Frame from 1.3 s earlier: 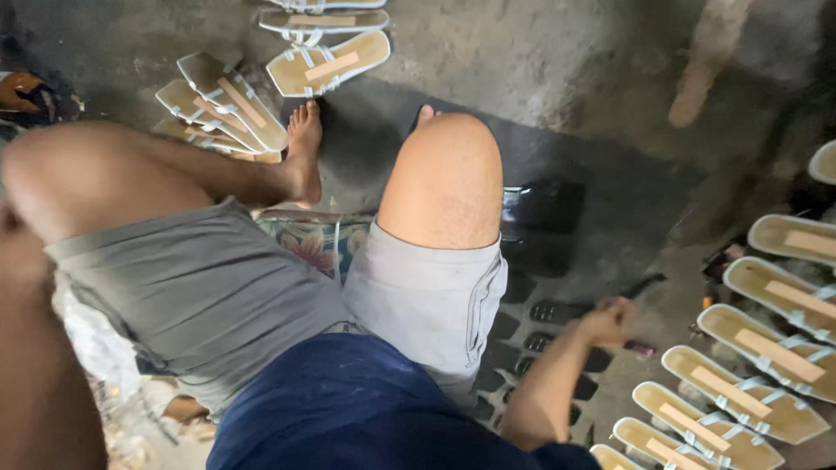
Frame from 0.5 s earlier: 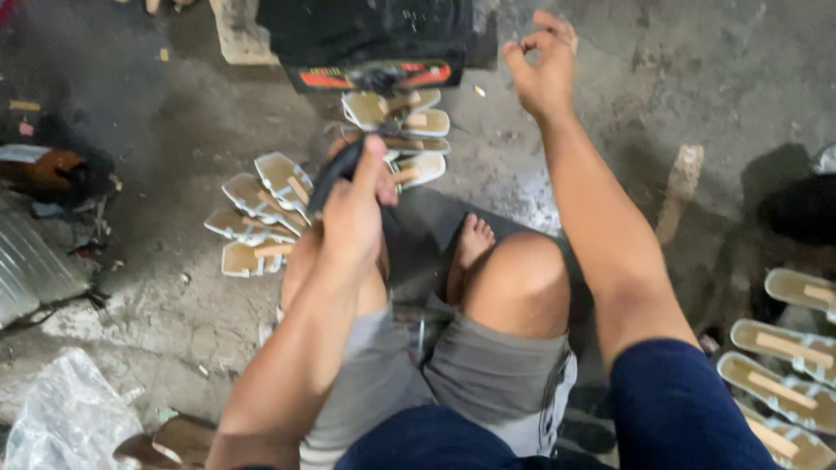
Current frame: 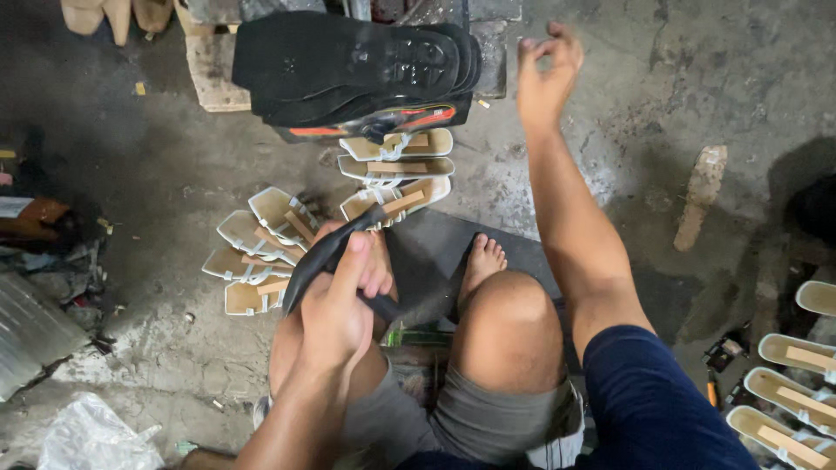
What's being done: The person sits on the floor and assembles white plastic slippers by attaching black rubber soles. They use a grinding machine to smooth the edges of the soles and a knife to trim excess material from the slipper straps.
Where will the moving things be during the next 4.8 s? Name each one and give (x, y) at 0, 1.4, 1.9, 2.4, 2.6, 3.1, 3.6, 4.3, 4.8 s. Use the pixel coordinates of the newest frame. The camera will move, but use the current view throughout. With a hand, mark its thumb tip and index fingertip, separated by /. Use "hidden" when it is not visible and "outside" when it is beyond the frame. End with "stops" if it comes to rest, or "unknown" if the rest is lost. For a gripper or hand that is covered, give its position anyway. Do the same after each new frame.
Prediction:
black hammer: (334, 258) (350, 267) (338, 270) (341, 281) (345, 304) (466, 286) (562, 277) (568, 293) (540, 464)
left hand: (361, 236)/(361, 240) (380, 251)/(378, 259) (370, 256)/(378, 269) (377, 266)/(376, 268) (380, 291)/(378, 289) (508, 305)/(509, 282) (584, 306)/(562, 250) (584, 316)/(561, 258) (518, 469)/(538, 438)
right hand: (526, 38)/(541, 42) (519, 13)/outside (490, 116)/(502, 117) (481, 156)/(519, 121) (513, 232)/(536, 207) (623, 418)/(619, 386) (639, 432)/(615, 389) (667, 451)/(648, 403) (604, 420)/(588, 409)

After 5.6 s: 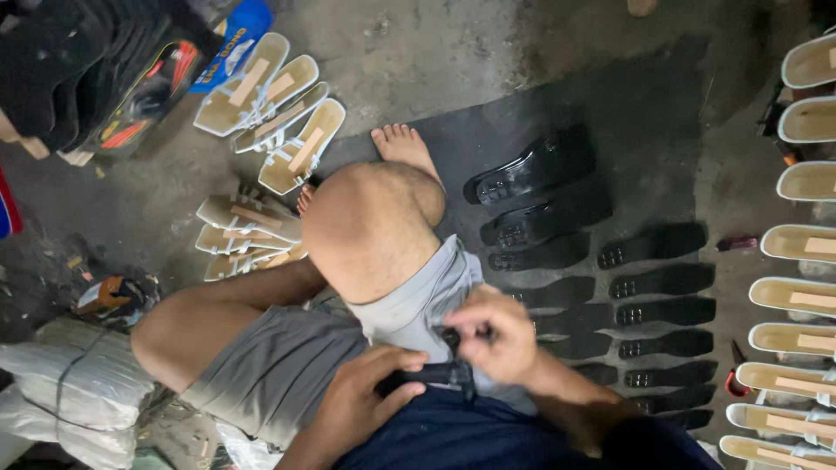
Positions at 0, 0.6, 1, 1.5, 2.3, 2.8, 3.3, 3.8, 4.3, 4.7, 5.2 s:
black hammer: (431, 376) (445, 365) (459, 363) (517, 314) (556, 305) (491, 355) (479, 346) stops
stack of black rubber soles: (72, 59) (72, 59) (72, 59) (72, 59) (72, 59) (72, 59) (83, 33) (94, 66) (84, 116) (36, 232) (52, 228)
left hand: (421, 390)/(419, 361) (411, 387)/(408, 361) (404, 405)/(402, 378) (445, 390)/(438, 347) (469, 386)/(464, 345) (380, 397)/(380, 349) (63, 113)/(50, 120) (52, 116)/(56, 133) (47, 149)/(95, 132) (41, 203)/(54, 180) (19, 233)/(46, 197)
right hand: (458, 342)/(454, 317) (463, 325)/(466, 315) (464, 357)/(448, 346) (469, 285)/(468, 282) (505, 256)/(511, 258) (443, 220)/(457, 220) outside (121, 21)/outside (47, 115)/(34, 35) (55, 269)/outside (63, 258)/outside

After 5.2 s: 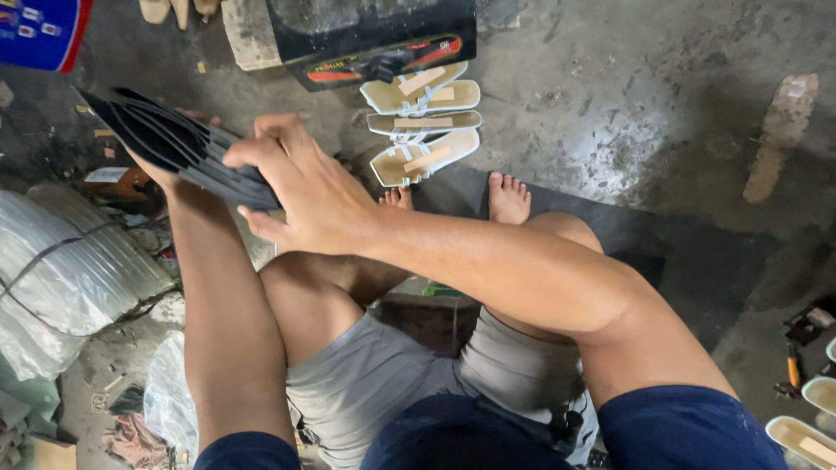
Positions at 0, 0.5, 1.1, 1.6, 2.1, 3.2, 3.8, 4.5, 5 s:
stack of black rubber soles: (183, 146) (282, 43) (218, 97) (209, 90) (216, 86) (208, 93) (211, 86) (203, 84) (205, 81)
black stove knob: (387, 67) (387, 67) (387, 67) (387, 67) (387, 67) (387, 67) (373, 48) stops
left hand: (115, 121)/(156, 95) (180, 61)/(199, 63) (148, 62)/(193, 37) (133, 71)/(144, 58) (150, 71)/(152, 58) (164, 65)/(148, 51) (153, 65)/(148, 57) (149, 62)/(145, 57) (152, 56)/(146, 51)

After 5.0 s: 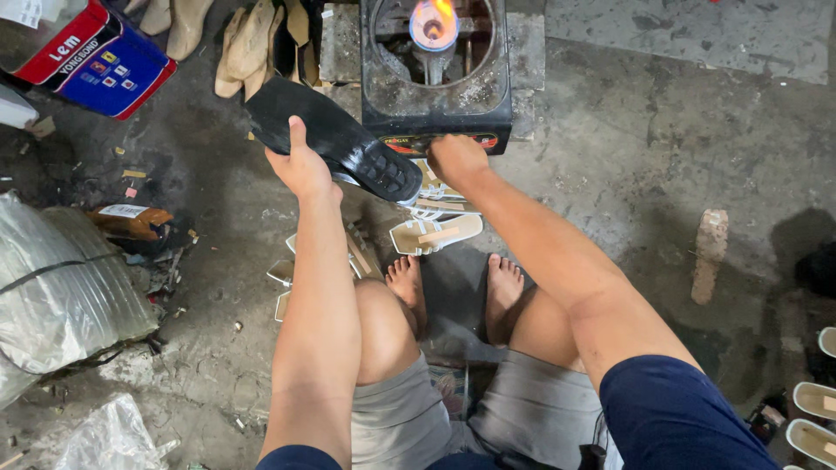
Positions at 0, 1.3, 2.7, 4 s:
stack of black rubber soles: (334, 140) (425, 120) (451, 116) (451, 116)
black rubber sole: hidden (438, 90) (431, 55) (482, 32)
left hand: (293, 119)/(280, 117) (388, 101)/(379, 106) (442, 165)/(432, 180) (446, 123)/(430, 101)
right hand: (433, 154)/(442, 159) (503, 97)/(509, 89) (459, 101)/(466, 90) (501, 74)/(525, 18)

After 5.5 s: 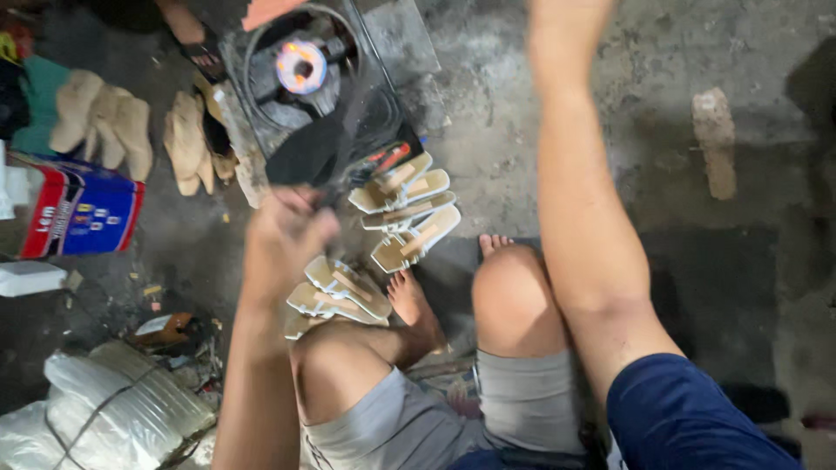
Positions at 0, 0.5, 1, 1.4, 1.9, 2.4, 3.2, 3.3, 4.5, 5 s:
black rubber sole: (345, 144) (498, 377) (510, 370) (510, 370) (510, 370) (510, 370) (510, 370) (510, 370) (510, 370) (607, 349)
white strappy slipper: (391, 183) (391, 183) (391, 183) (435, 205) (505, 37) outside (349, 32) (370, 20) (442, 396) (471, 409)
left hand: (329, 222)/(302, 214) (438, 383)/(438, 369) (367, 232)/(376, 225) (401, 241)/(409, 229) (470, 227)/(454, 183) (503, 212)/(488, 158) (489, 198)/(465, 144) (488, 196)/(463, 144) (438, 418)/(433, 373) (449, 395)/(456, 364)

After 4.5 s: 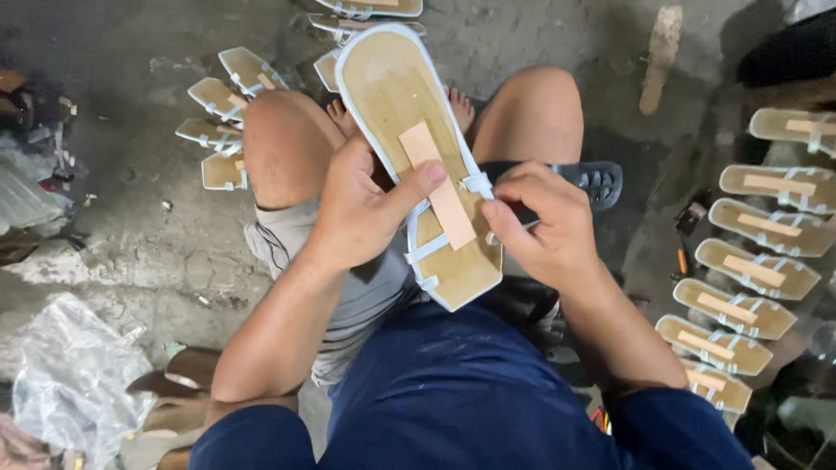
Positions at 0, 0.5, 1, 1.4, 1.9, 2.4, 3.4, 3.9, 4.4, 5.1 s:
black rubber sole: (549, 187) (559, 177) (544, 259) (473, 240) (480, 265) (474, 251) (473, 253) (487, 181) (495, 199) (485, 202)
white strappy slipper: (421, 167) (428, 206) (442, 210) (448, 210) (445, 202) (438, 234) (440, 237) (483, 143) (472, 171) (469, 174)
left hand: (434, 164)/(433, 118) (414, 184)/(419, 162) (407, 174)/(415, 123) (396, 187)/(435, 128) (390, 175)/(428, 117) (402, 203)/(445, 140) (451, 202)/(450, 160) (379, 199)/(360, 163) (466, 229)/(466, 214) (473, 200)/(468, 133)
right hand: (490, 200)/(497, 191) (635, 188)/(631, 189) (578, 254)/(578, 217) (500, 221)/(509, 196) (506, 232)/(506, 209) (495, 217)/(497, 195) (487, 226)/(486, 187) (565, 196)/(577, 182) (530, 170)/(545, 149) (506, 175)/(518, 159)

